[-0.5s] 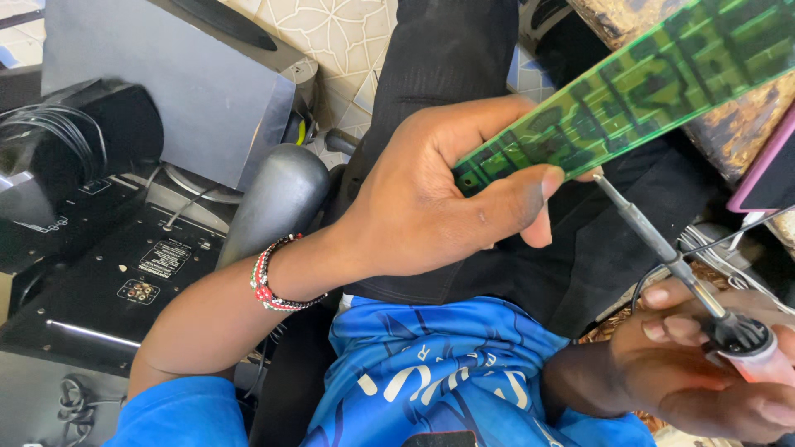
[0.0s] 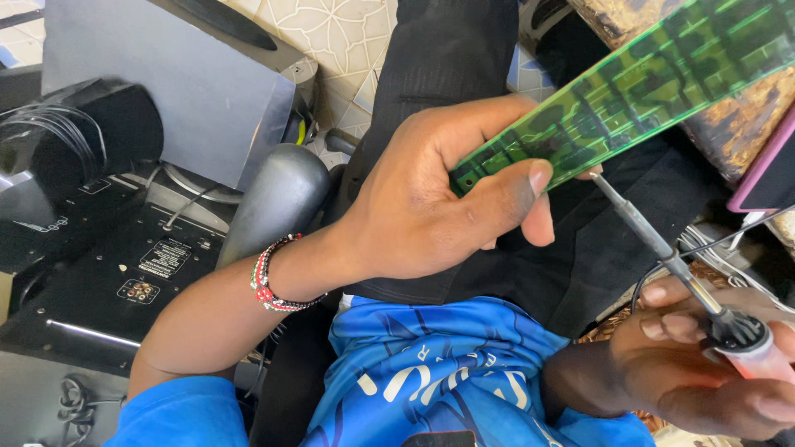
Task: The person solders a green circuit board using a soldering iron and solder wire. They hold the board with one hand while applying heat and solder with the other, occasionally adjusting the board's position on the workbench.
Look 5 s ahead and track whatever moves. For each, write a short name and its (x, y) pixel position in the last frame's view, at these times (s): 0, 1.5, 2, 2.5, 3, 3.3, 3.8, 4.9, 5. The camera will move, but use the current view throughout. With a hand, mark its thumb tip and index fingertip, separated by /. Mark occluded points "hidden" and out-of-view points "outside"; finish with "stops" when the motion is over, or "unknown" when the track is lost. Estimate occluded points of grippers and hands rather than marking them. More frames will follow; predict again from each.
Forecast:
green circuit board: (646, 81) (649, 108) (645, 106) (645, 106) (642, 109) (702, 70) (640, 78) (670, 9) (672, 12)
soldering iron: (738, 333) (730, 333) (723, 328) (723, 327) (736, 337) outside hidden (783, 104) (782, 102)
left hand: (547, 166)/(565, 191) (540, 186)/(571, 182) (540, 184)/(553, 180) (540, 185)/(559, 180) (538, 188)/(549, 182) (581, 174)/(574, 191) (579, 161)/(590, 153) (568, 127)/(605, 119) (569, 130)/(604, 121)
right hand: (774, 418)/(750, 322) (777, 417)/(756, 319) (772, 404)/(752, 315) (767, 398)/(751, 317) (763, 423)/(741, 341) outside unknown

